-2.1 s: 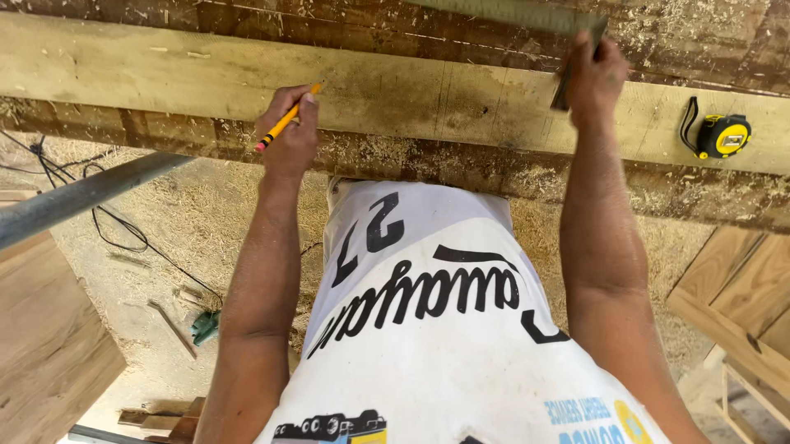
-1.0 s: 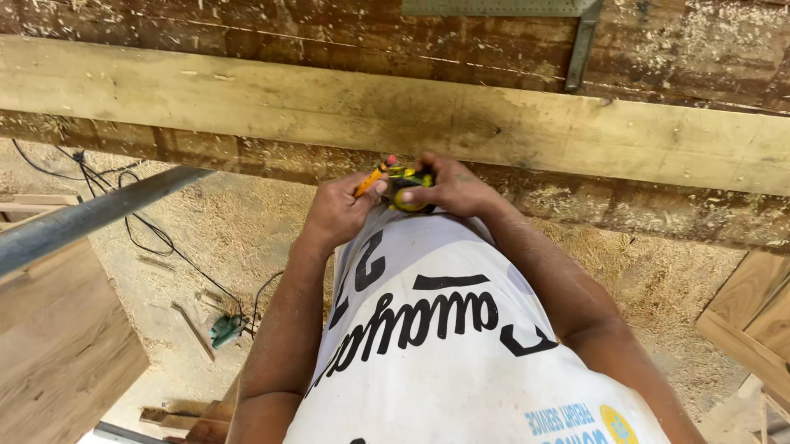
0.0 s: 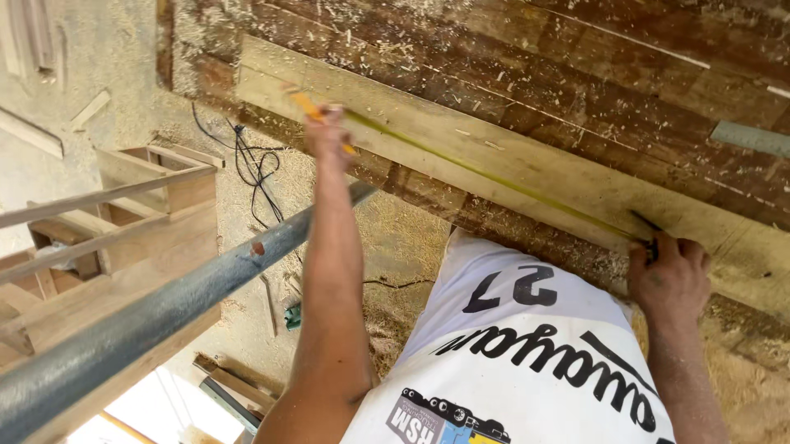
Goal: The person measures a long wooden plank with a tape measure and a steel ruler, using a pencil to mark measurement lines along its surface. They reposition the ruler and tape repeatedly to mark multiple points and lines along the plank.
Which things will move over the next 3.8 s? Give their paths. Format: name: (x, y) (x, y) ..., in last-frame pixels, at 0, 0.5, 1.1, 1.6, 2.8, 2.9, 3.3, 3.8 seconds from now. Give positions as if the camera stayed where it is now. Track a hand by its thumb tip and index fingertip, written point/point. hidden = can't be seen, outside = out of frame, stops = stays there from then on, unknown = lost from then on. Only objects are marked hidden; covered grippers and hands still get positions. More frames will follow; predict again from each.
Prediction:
yellow pencil: (321, 120) (284, 115) (278, 118) (267, 118) (274, 110) (287, 117) (350, 146) (504, 189)
yellow and black tape measure: (649, 250) (656, 261) (655, 259) (706, 259) (698, 248) (701, 248) (752, 310) (752, 325)
left hand: (338, 110)/(328, 108) (299, 107)/(298, 99) (287, 105)/(287, 101) (274, 97)/(276, 99) (280, 91)/(286, 89) (284, 84)/(297, 90) (360, 143)/(360, 133) (525, 201)/(526, 197)
right hand: (634, 247)/(658, 234) (639, 276)/(654, 271) (638, 274)/(646, 266) (672, 244)/(698, 254) (662, 238)/(691, 244) (669, 240)/(698, 244) (685, 293)/(730, 280) (679, 301)/(722, 284)

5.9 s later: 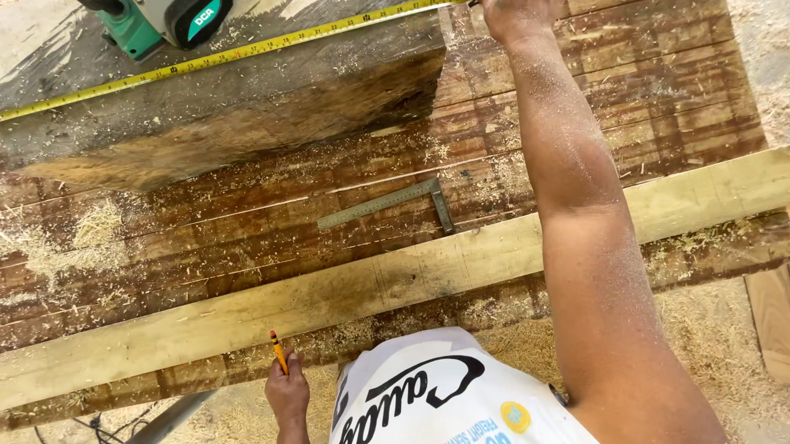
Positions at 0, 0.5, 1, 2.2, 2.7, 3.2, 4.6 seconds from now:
yellow pencil: (279, 354) (275, 372) (280, 366) (175, 322) (163, 331) (169, 340) (121, 350)
yellow and black tape measure: hidden hidden (495, 26) (379, 292) (371, 298) (374, 301) (420, 285)
left hand: (291, 356)/(291, 350) (289, 373)/(288, 367) (290, 363)/(289, 361) (180, 322)/(158, 324) (170, 333)/(141, 336) (174, 341)/(149, 342) (139, 353)/(112, 359)

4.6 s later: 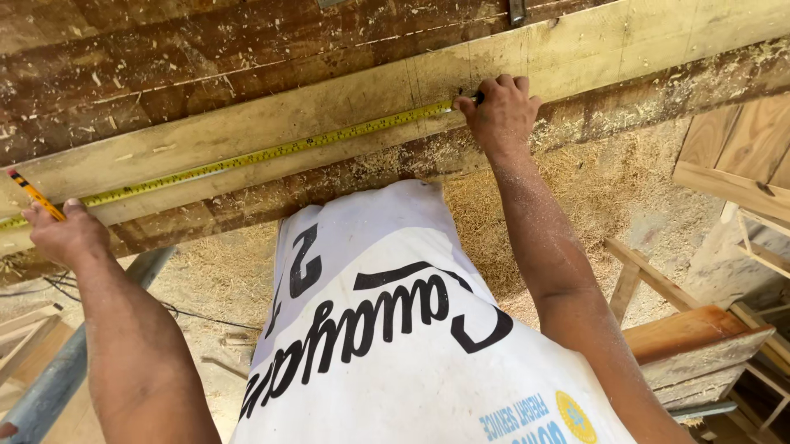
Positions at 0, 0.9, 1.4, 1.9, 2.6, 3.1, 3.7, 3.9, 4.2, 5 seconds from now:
yellow pencil: (39, 197) (40, 193) (152, 178) (235, 142) (304, 150) (285, 173) (277, 165) (274, 161) (270, 164) (318, 168)
yellow and black tape measure: (478, 100) (480, 97) (513, 114) (502, 83) (536, 80) (555, 74) (582, 65) stops
steel L-shaped square ruler: (516, 11) (516, 11) (516, 11) (516, 11) (516, 11) outside (505, 99) (505, 114) (508, 117) (496, 102)
left hand: (71, 199)/(31, 210) (80, 198)/(35, 207) (185, 174)/(131, 168) (251, 150)/(210, 134) (300, 162)/(291, 163) (292, 176)/(289, 184) (290, 171)/(290, 171) (288, 167)/(288, 167) (286, 167)/(287, 169) (331, 141)/(322, 128)
right hand: (457, 103)/(481, 98) (460, 103)/(483, 96) (486, 132)/(506, 102) (476, 87)/(485, 76) (497, 102)/(527, 59) outside (505, 57)/(511, 67) (503, 89)/(509, 97) (494, 99)/(506, 102) (501, 74)/(518, 79)

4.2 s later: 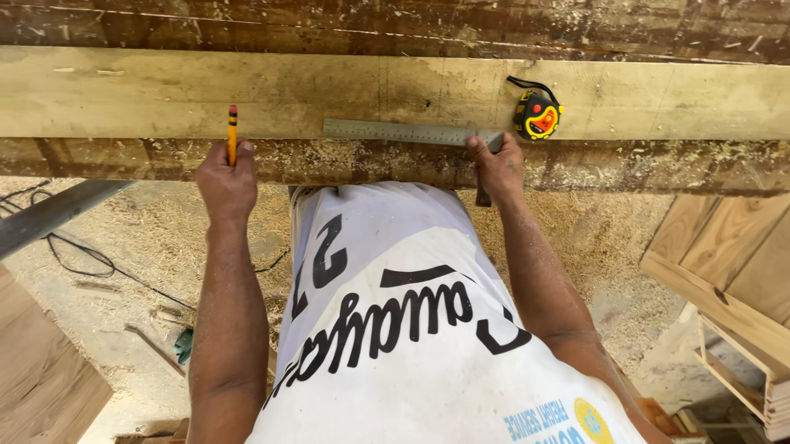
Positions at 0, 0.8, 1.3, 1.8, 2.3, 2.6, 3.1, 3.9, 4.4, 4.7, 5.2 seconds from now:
yellow pencil: (232, 137) (275, 151) (300, 145) (306, 151) (320, 153) (321, 153) (225, 137) (350, 134) (284, 140) outside outside
yellow and black tape measure: (537, 117) (537, 117) (537, 117) (537, 117) (537, 117) (537, 117) (537, 117) (356, 172) (292, 162) (351, 126) (326, 116)
steel L-shaped square ruler: (441, 136) (438, 120) (442, 120) (442, 121) (442, 119) (444, 120) (492, 10) outside outside hidden hidden
left hand: (248, 145)/(250, 147) (294, 128)/(292, 115) (319, 125)/(313, 106) (325, 131)/(322, 117) (335, 134)/(331, 126) (336, 131)/(334, 123) (246, 118)/(263, 133) (367, 159)/(367, 149) (281, 169)/(274, 166) outside outside
right hand: (471, 137)/(482, 143) (481, 115)/(497, 124) (484, 117)/(499, 124) (483, 118)/(500, 126) (484, 118)/(501, 124) (484, 114)/(502, 121) (536, 12)/(556, 2) (368, 180)/(363, 121) (322, 186)/(341, 161) (420, 156)/(437, 155) (429, 172)/(438, 162)

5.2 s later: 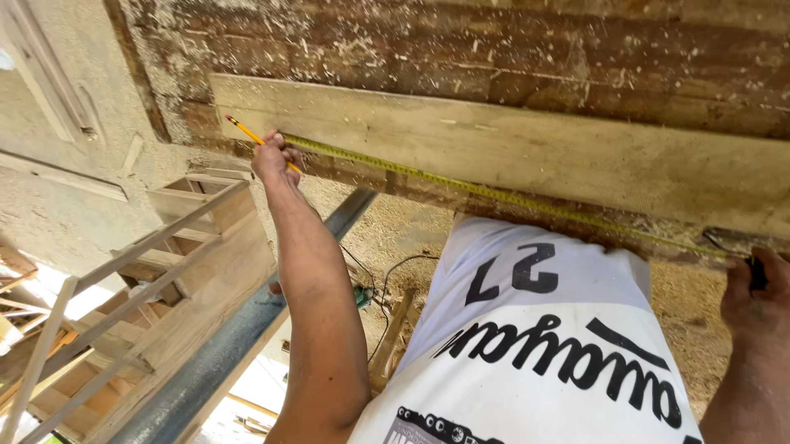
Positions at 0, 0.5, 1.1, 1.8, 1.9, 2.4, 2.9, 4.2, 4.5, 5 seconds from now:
yellow pencil: (264, 144) (262, 146) (249, 150) (254, 148) stops
yellow and black tape measure: (758, 271) (771, 246) outside outside outside outside stops
left hand: (278, 136)/(271, 127) (278, 144)/(272, 133) (275, 139)/(271, 135) (261, 135)/(265, 130) (259, 137)/(263, 130) (259, 137)/(262, 129) (258, 140)/(261, 130) (256, 144)/(258, 132) (259, 145)/(258, 133) (263, 142)/(265, 132)
right hand: (738, 270)/(756, 260) (739, 247)/(748, 244) (752, 238)/(763, 238) (731, 211)/(760, 220) (727, 211)/(761, 218) (727, 205)/(763, 209) stops

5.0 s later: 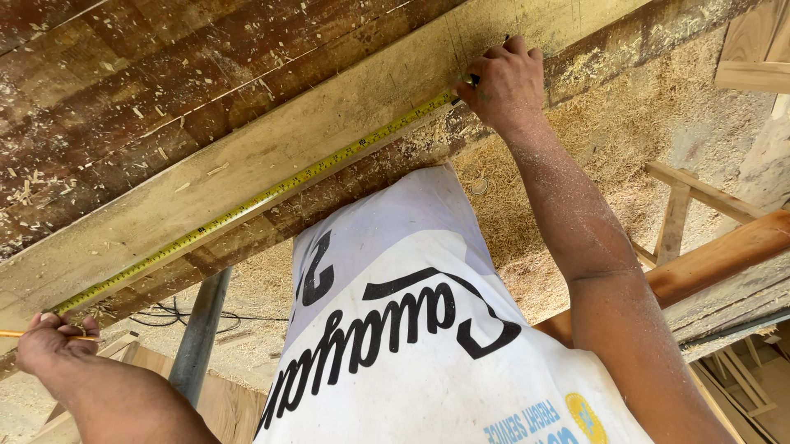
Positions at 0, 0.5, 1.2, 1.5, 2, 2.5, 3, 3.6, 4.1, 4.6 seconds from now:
yellow pencil: (43, 335) outside hidden hidden hidden hidden (440, 109) (397, 184) (378, 216) (395, 85)
yellow and black tape measure: (478, 80) outside hidden outside outside outside (494, 104) outside outside outside
left hand: (45, 326)/(40, 315) outside outside outside outside unknown
right hand: (455, 93)/(476, 76) outside outside outside unknown

